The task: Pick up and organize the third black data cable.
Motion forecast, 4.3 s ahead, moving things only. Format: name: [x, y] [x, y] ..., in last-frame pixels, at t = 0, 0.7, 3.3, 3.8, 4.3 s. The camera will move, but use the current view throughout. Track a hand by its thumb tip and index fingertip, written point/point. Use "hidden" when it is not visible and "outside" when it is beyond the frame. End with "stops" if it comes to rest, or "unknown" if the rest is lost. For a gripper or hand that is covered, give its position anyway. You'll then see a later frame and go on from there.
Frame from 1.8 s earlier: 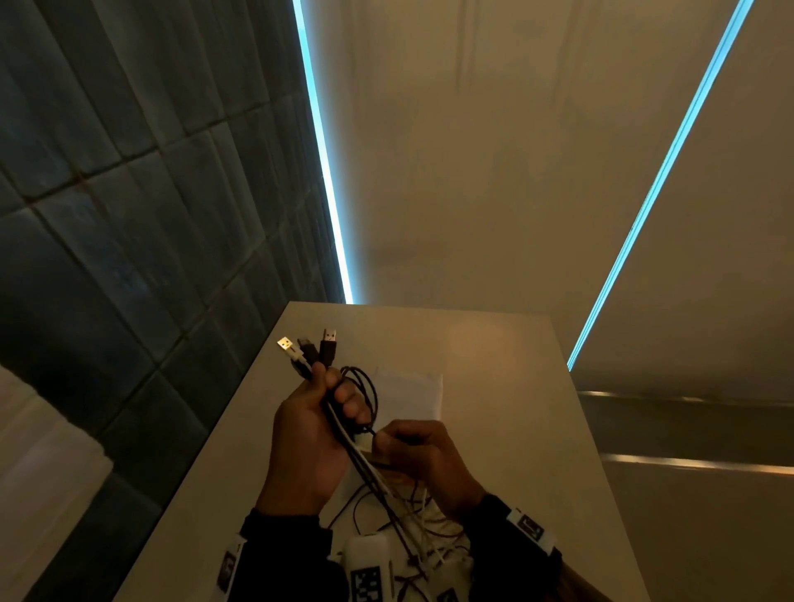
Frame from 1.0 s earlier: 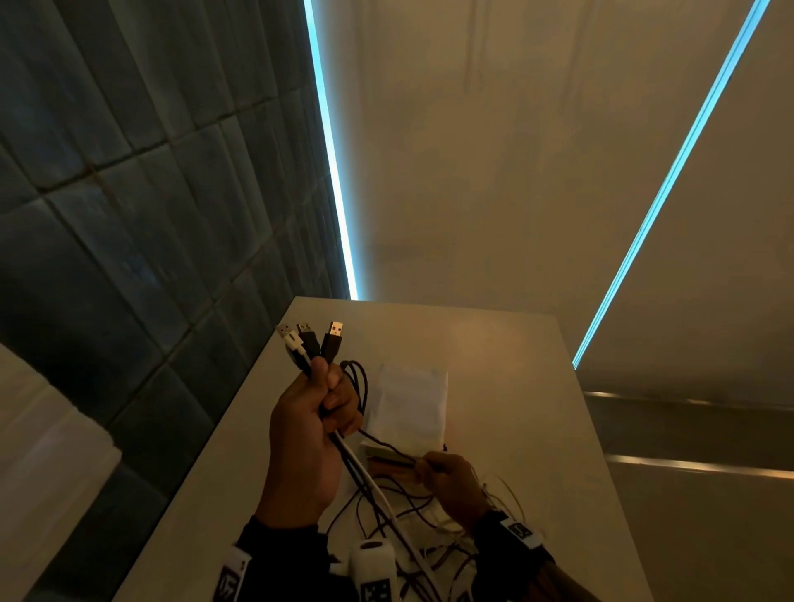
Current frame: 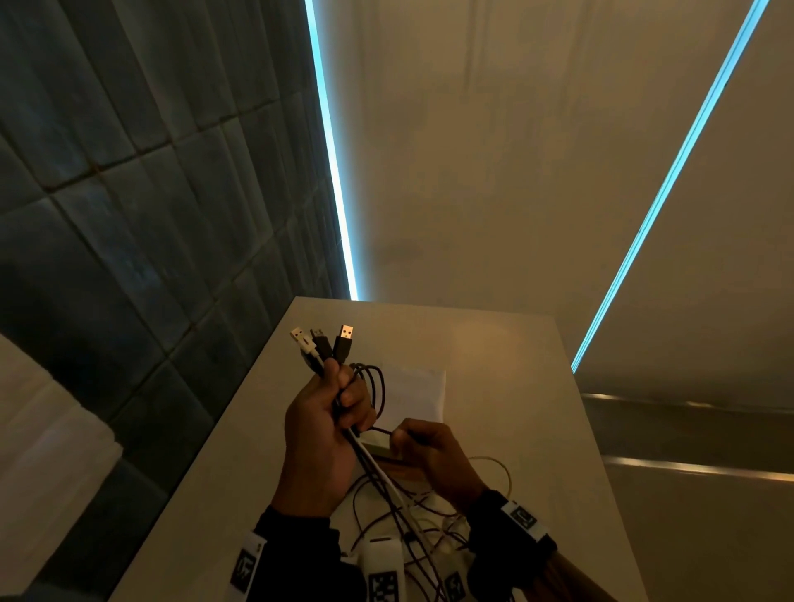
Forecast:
bundle of black and white data cables: [339, 410] [322, 411] hidden hidden [421, 416]
black data cable: [378, 428] [389, 420] hidden hidden [492, 453]
left hand: [334, 359]/[345, 389] [315, 362]/[326, 388] unknown
right hand: [398, 434]/[399, 452] [426, 419]/[424, 438] unknown

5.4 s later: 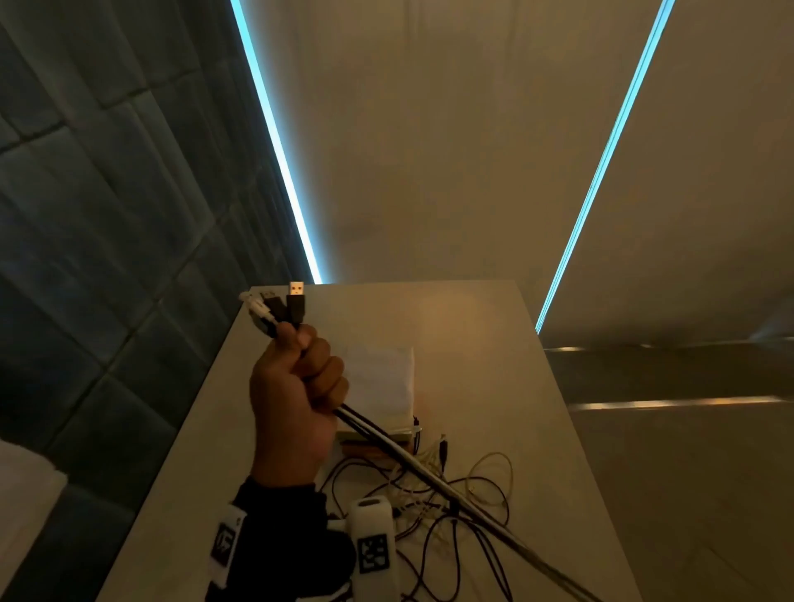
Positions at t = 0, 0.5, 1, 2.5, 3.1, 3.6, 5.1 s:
bundle of black and white data cables: [316, 379] [324, 398] [327, 404] [331, 401] [284, 410] [307, 400] [293, 409]
black data cable: [442, 469] [442, 469] [442, 469] [371, 423] [379, 429] [359, 416] [348, 418]
left hand: [289, 322]/[303, 349] [319, 345]/[327, 370] [321, 351]/[334, 377] [318, 346]/[336, 386] [268, 355]/[287, 385] [292, 347]/[312, 377] [275, 357]/[301, 384]

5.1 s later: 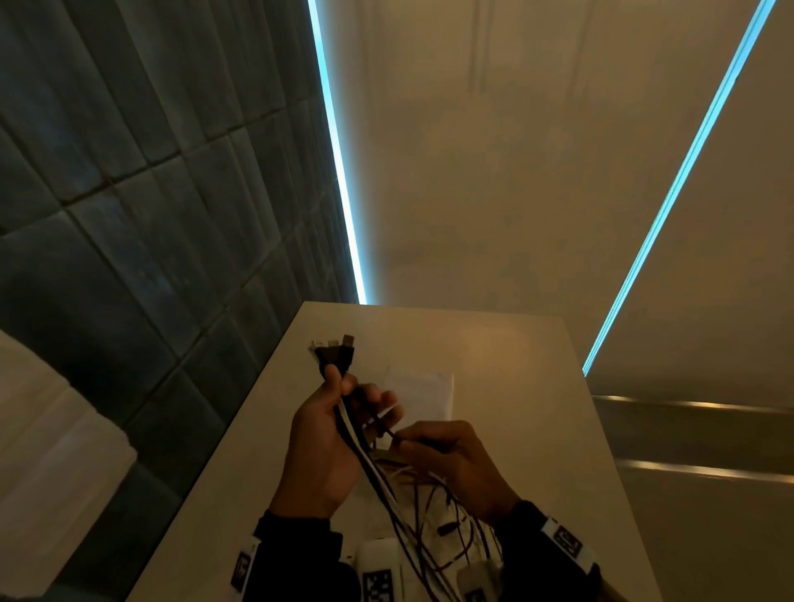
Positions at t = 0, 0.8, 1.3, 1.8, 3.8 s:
bundle of black and white data cables: [345, 416] [332, 417] [356, 429] [361, 415] [427, 422]
black data cable: [391, 433] [404, 458] [412, 396] [416, 431] [532, 522]
left hand: [334, 366]/[355, 394] [321, 363]/[337, 396] [351, 382]/[365, 409] [354, 364]/[370, 396] [425, 371]/[435, 402]
right hand: [401, 444]/[391, 449] [436, 472]/[442, 498] [431, 412]/[433, 421] [423, 448]/[431, 467] [608, 518]/[611, 484]

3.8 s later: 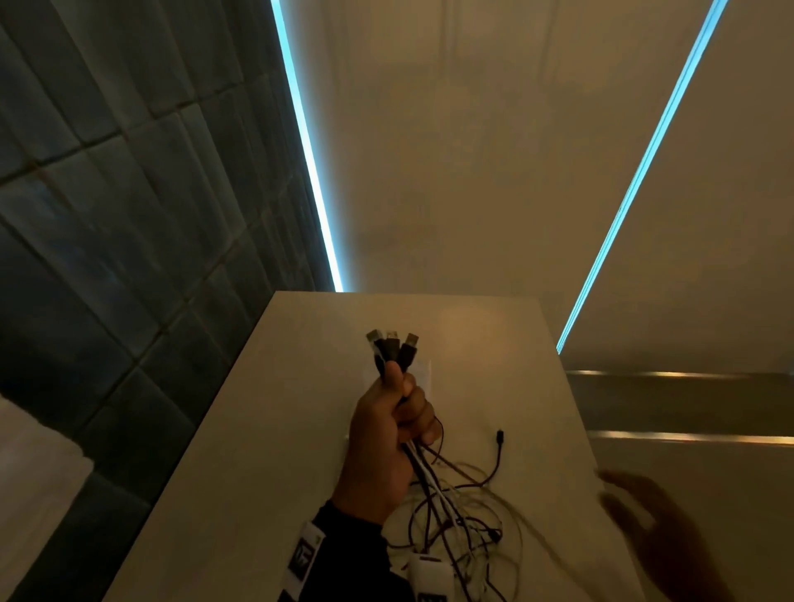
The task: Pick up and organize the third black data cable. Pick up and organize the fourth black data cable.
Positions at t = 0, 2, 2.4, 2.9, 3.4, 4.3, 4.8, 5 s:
bundle of black and white data cables: [399, 416] [341, 416] [334, 421] [381, 422] [369, 426] [324, 417] [336, 407] [336, 410]
black data cable: [478, 528] [478, 528] [461, 503] [444, 398] [394, 420] [393, 465] [365, 425] [377, 421]
left hand: [397, 363]/[408, 394] [332, 360]/[342, 387] [328, 366]/[340, 395] [394, 378]/[410, 400] [374, 372]/[388, 399] [321, 371]/[323, 397] [333, 362]/[350, 386] [332, 357]/[349, 385]
right hand: [582, 497]/[585, 464] [541, 540]/[537, 539] [483, 509]/[482, 510] [433, 398]/[434, 411] [407, 422]/[404, 441] [428, 471]/[428, 494] [376, 437]/[383, 454] [377, 441]/[384, 465]

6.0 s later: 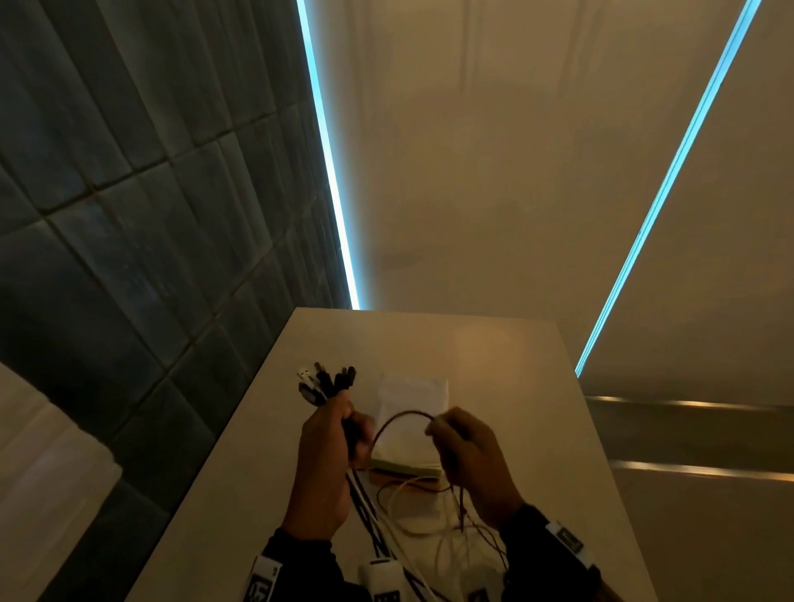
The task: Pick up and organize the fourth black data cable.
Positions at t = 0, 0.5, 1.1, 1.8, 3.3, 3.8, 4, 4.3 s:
bundle of black and white data cables: [342, 437] [348, 422] [331, 434] [358, 439] [365, 439] [322, 438] [354, 442] [421, 442]
black data cable: [409, 412] [395, 438] [380, 436] [381, 429] [396, 421] [536, 479] [549, 532] [527, 511]
left hand: [345, 395]/[351, 423] [350, 376]/[354, 402] [332, 385]/[326, 418] [354, 387]/[373, 411] [364, 389]/[394, 414] [316, 388]/[324, 415] [352, 390]/[346, 417] [421, 390]/[415, 417]
right hand: [436, 426]/[435, 443] [404, 462]/[409, 489] [419, 490]/[422, 513] [394, 446]/[396, 457] [406, 431]/[405, 446] [731, 519]/[717, 532] unknown

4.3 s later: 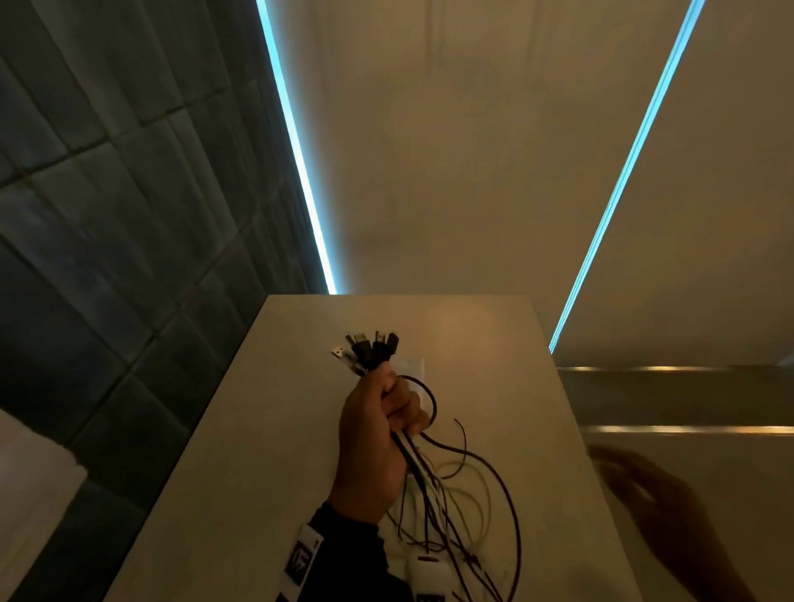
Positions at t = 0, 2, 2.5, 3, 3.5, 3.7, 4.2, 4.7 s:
bundle of black and white data cables: [391, 420] [348, 405] [336, 416] [372, 424] [359, 424] [368, 422] [356, 414] [360, 424]
black data cable: [496, 478] [492, 519] [428, 516] hidden hidden hidden hidden hidden
thin black cable: [447, 478] [447, 478] [447, 478] [451, 474] [390, 428] [432, 411] [381, 444] [381, 455]
left hand: [390, 368]/[384, 395] [333, 346]/[346, 373] [326, 357]/[339, 383] [378, 373]/[384, 405] [368, 371]/[374, 381] [365, 370]/[389, 389] [349, 361]/[369, 357] [360, 373]/[386, 375]
right hand: [595, 455]/[583, 437] [577, 562]/[577, 556] [460, 565]/[466, 561] [455, 437]/[463, 448] [406, 425]/[407, 442] [437, 395]/[428, 405] [391, 428]/[391, 447] [391, 440]/[393, 459]

